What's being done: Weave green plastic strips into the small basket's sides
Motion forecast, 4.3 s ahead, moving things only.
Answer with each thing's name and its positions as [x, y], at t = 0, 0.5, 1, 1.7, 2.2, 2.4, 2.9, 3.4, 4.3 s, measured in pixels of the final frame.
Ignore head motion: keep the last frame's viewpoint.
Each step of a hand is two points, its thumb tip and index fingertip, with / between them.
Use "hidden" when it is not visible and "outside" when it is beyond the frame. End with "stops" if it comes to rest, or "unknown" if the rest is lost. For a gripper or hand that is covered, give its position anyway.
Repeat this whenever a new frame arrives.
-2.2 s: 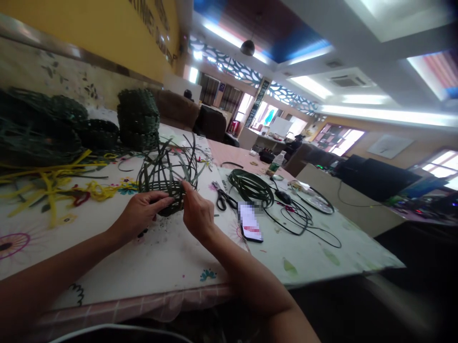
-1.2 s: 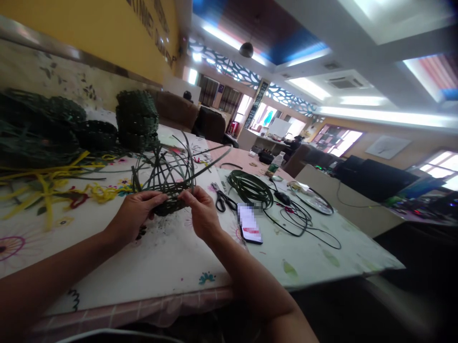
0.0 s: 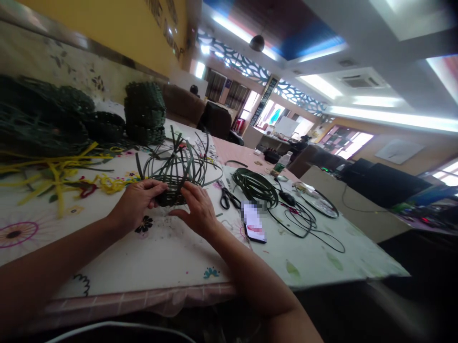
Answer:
left hand: [171, 187]/[167, 189] [171, 184]/[168, 183] [173, 189]/[174, 173] [177, 194]/[176, 191] [172, 191]/[168, 194] [174, 192]/[166, 199] [176, 190]/[166, 199] [175, 191]/[163, 203] [171, 188]/[157, 200]
right hand: [169, 208]/[175, 190] [181, 196]/[178, 186] [186, 192]/[186, 178] [174, 201]/[170, 189] [193, 187]/[194, 186] [193, 187]/[193, 187] [193, 190]/[190, 193] [192, 191]/[192, 199] [198, 187]/[194, 178]

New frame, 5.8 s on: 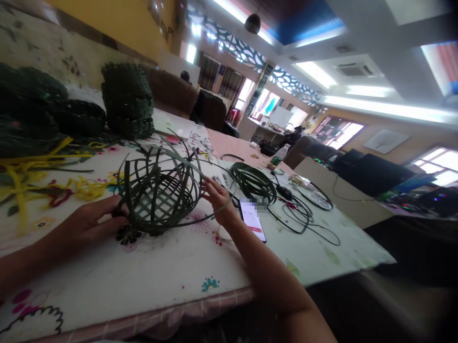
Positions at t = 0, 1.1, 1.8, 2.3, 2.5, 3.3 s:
small unfinished green woven basket: [162, 192] [155, 193] [155, 192] [152, 192] [151, 192] [158, 192]
right hand: [204, 185]/[200, 179] [186, 204]/[185, 179] [187, 201]/[181, 177] [187, 196]/[180, 181] stops

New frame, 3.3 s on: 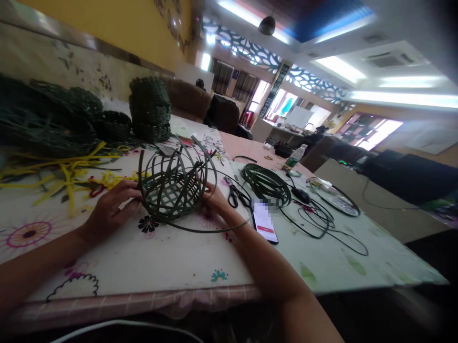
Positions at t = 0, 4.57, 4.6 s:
left hand: [140, 200]/[141, 200] [151, 209]/[144, 187] [150, 211]/[142, 187]
right hand: [197, 194]/[192, 180] [198, 214]/[192, 183] [198, 214]/[192, 183]

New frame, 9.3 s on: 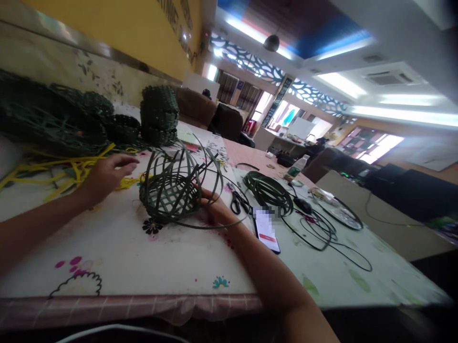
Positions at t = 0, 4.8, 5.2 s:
small unfinished green woven basket: [172, 189] [177, 210] [192, 192]
left hand: [138, 167]/[139, 164] [175, 175]/[180, 179] [166, 170]/[175, 177]
right hand: [196, 202]/[190, 187] [199, 202]/[190, 185] [211, 194]/[208, 175]

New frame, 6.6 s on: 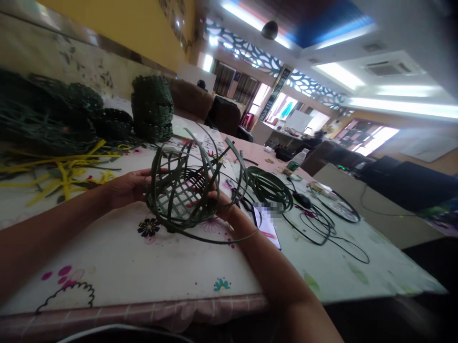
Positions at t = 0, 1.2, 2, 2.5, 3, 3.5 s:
small unfinished green woven basket: [181, 191] [185, 187] [198, 179] [196, 183] [196, 184] [191, 187]
right hand: [205, 197]/[198, 178] [203, 195]/[205, 181] [211, 194]/[212, 186] [212, 195]/[214, 181] [213, 196]/[213, 183] [209, 198]/[208, 185]

